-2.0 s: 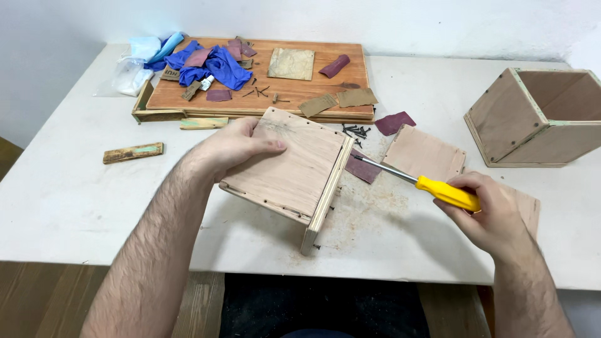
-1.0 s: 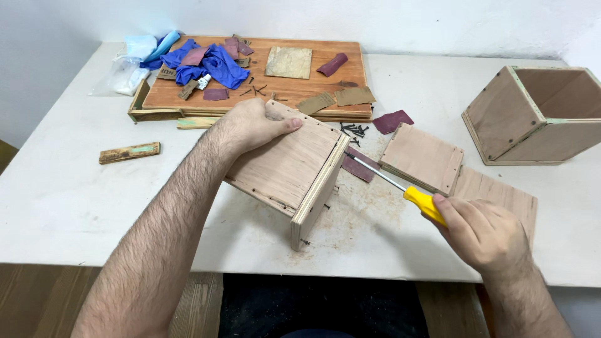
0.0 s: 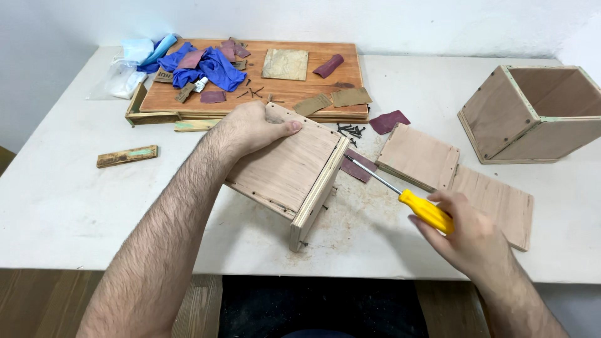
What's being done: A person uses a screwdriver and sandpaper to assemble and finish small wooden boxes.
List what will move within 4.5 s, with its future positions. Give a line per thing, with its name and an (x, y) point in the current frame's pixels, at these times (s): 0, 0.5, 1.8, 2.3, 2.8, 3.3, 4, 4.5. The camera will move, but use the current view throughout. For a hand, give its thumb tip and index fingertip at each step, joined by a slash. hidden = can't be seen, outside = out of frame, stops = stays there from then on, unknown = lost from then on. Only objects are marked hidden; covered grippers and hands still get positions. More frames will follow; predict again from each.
right hand: (411, 228)/(428, 196) (419, 222)/(429, 196) (422, 207)/(441, 194) (412, 222)/(429, 192) (420, 215)/(423, 198) (429, 202)/(412, 205) (425, 199)/(414, 215) (418, 207)/(422, 194)

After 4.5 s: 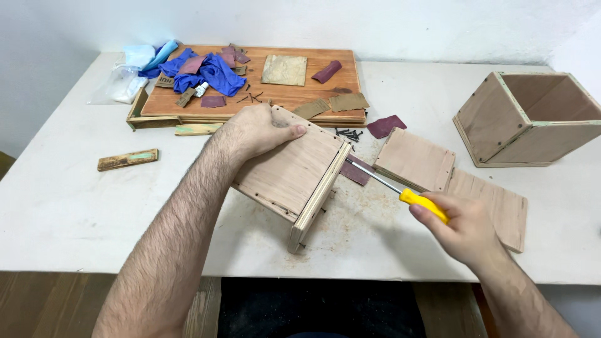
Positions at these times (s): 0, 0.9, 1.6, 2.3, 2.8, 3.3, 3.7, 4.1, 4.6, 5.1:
yellow-handled screwdriver: (406, 195) (406, 193) (406, 189) (402, 193) (408, 191) (409, 196) (420, 199) (410, 220) (430, 216) (430, 216)
L-shaped plywood box assembly: (293, 175) (294, 174) (291, 173) (291, 170) (291, 171) (295, 173) (294, 176) (299, 181) (324, 176) (319, 183)
left hand: (306, 128)/(271, 116) (304, 128)/(269, 118) (304, 127)/(271, 121) (303, 126)/(272, 113) (306, 128)/(274, 121) (310, 129)/(275, 120) (286, 138)/(288, 97) (274, 147)/(279, 129) (255, 164)/(256, 154) (235, 171)/(256, 176)
right hand: (415, 209)/(419, 196) (416, 198)/(409, 213) (414, 195)/(403, 197) (404, 203)/(405, 191) (413, 195)/(422, 185) (418, 199)/(408, 210) (426, 211)/(423, 204) (412, 228)/(418, 222) (358, 235)/(380, 248) (370, 218)/(389, 233)

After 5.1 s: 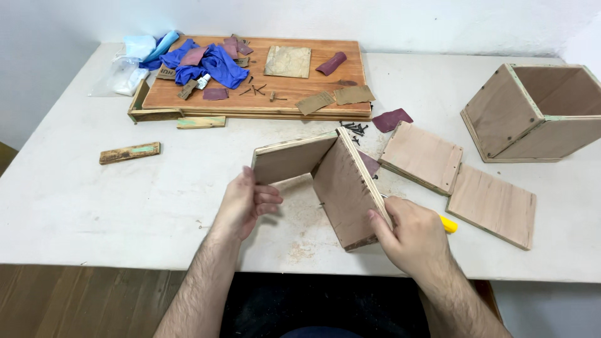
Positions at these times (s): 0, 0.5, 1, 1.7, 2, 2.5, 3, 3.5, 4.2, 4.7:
L-shaped plywood box assembly: (327, 177) (325, 180) (320, 178) (323, 180) (337, 178) (343, 167) stops
rectangular plywood panel: (492, 205) (492, 205) (492, 205) (492, 205) (492, 205) (492, 205) (513, 203) (557, 162) (418, 152) (328, 181)
left hand: (239, 165)/(259, 170) (271, 181)/(272, 186) (271, 187)/(258, 189) (273, 187)/(258, 190) (279, 188)/(265, 191) (279, 191)/(259, 177) (300, 225)/(286, 218) (331, 230)/(316, 224) (347, 196)/(328, 183) (300, 180)/(300, 155)
right hand: (375, 213)/(394, 228) (366, 213)/(390, 229) (364, 188)/(360, 181) (356, 178)/(352, 190) (364, 181)/(358, 187) (516, 203)/(513, 206) (499, 221)/(513, 171) (544, 178)/(554, 172) (456, 194)/(484, 122) (380, 160)/(392, 118)

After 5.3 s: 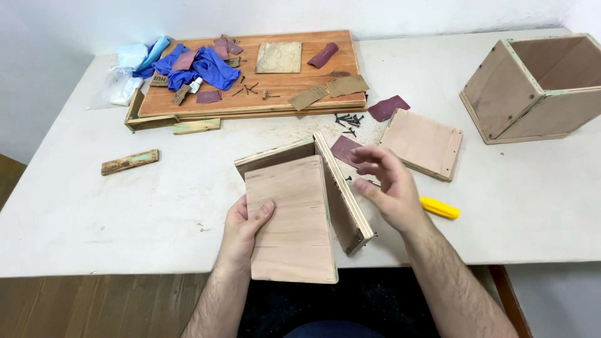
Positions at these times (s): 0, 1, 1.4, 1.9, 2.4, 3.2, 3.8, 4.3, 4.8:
L-shaped plywood box assembly: (329, 169) (326, 182) stops
rectangular plywood panel: (289, 221) (281, 210) (280, 207) (281, 208) (280, 206) (281, 205) (280, 204) (270, 203) (277, 210)
left hand: (269, 201)/(269, 189) (259, 191)/(257, 181) (258, 189)/(256, 181) (256, 186)/(254, 177) (256, 184)/(254, 176) (259, 183)/(258, 176) (260, 184)/(259, 176) (244, 184)/(241, 171) (260, 199)/(252, 180)
right hand: (352, 181)/(357, 153) (337, 207)/(342, 182) (337, 208)/(340, 189) (334, 210)/(337, 192) (334, 209)/(338, 190) stops

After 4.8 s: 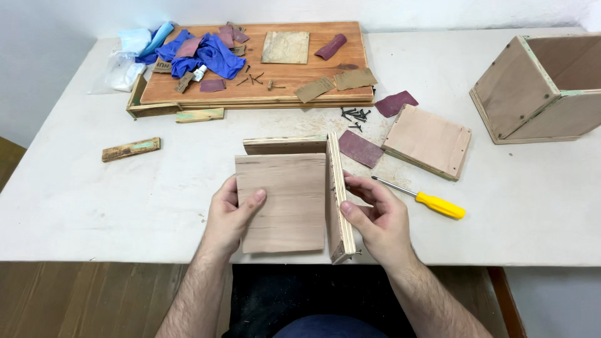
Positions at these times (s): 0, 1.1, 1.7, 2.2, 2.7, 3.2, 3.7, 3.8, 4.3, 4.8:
yellow-handled screwdriver: (420, 197) (420, 197) (420, 197) (420, 197) (420, 197) (420, 197) (420, 197) (420, 197) (419, 196) (432, 172)
left hand: (265, 191)/(257, 171) (263, 192)/(256, 177) (261, 179)/(261, 171) (259, 176)/(260, 169) (262, 174)/(262, 169) (264, 172)/(265, 167) (262, 171)/(263, 165) (262, 170)/(263, 164) stops
right hand: (343, 204)/(348, 183) (343, 205)/(351, 185) (342, 205)/(352, 185) (342, 205)/(352, 188) (343, 204)/(350, 189) (341, 205)/(348, 189) (341, 205)/(348, 189) (342, 204)/(349, 186) (423, 209)/(438, 194) (437, 189)/(441, 177)

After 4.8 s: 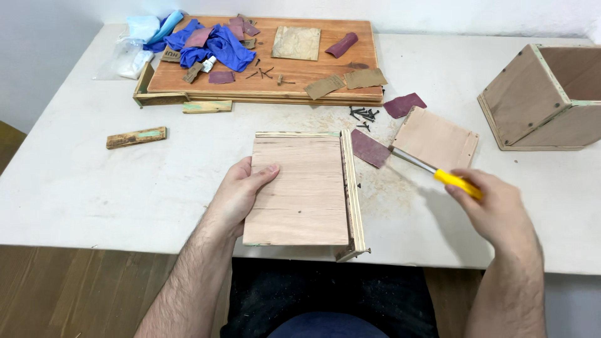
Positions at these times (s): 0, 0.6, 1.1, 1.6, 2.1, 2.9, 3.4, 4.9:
yellow-handled screwdriver: (441, 176) (357, 181) (299, 168) (284, 182) (298, 186) (317, 204) (417, 164) (448, 182)
right hand: (446, 193)/(449, 181) (376, 175)/(378, 144) (293, 163)/(298, 142) (288, 171)/(292, 147) (298, 183)/(304, 152) (311, 210)/(317, 182) (463, 159)/(470, 125) (484, 185)/(496, 172)

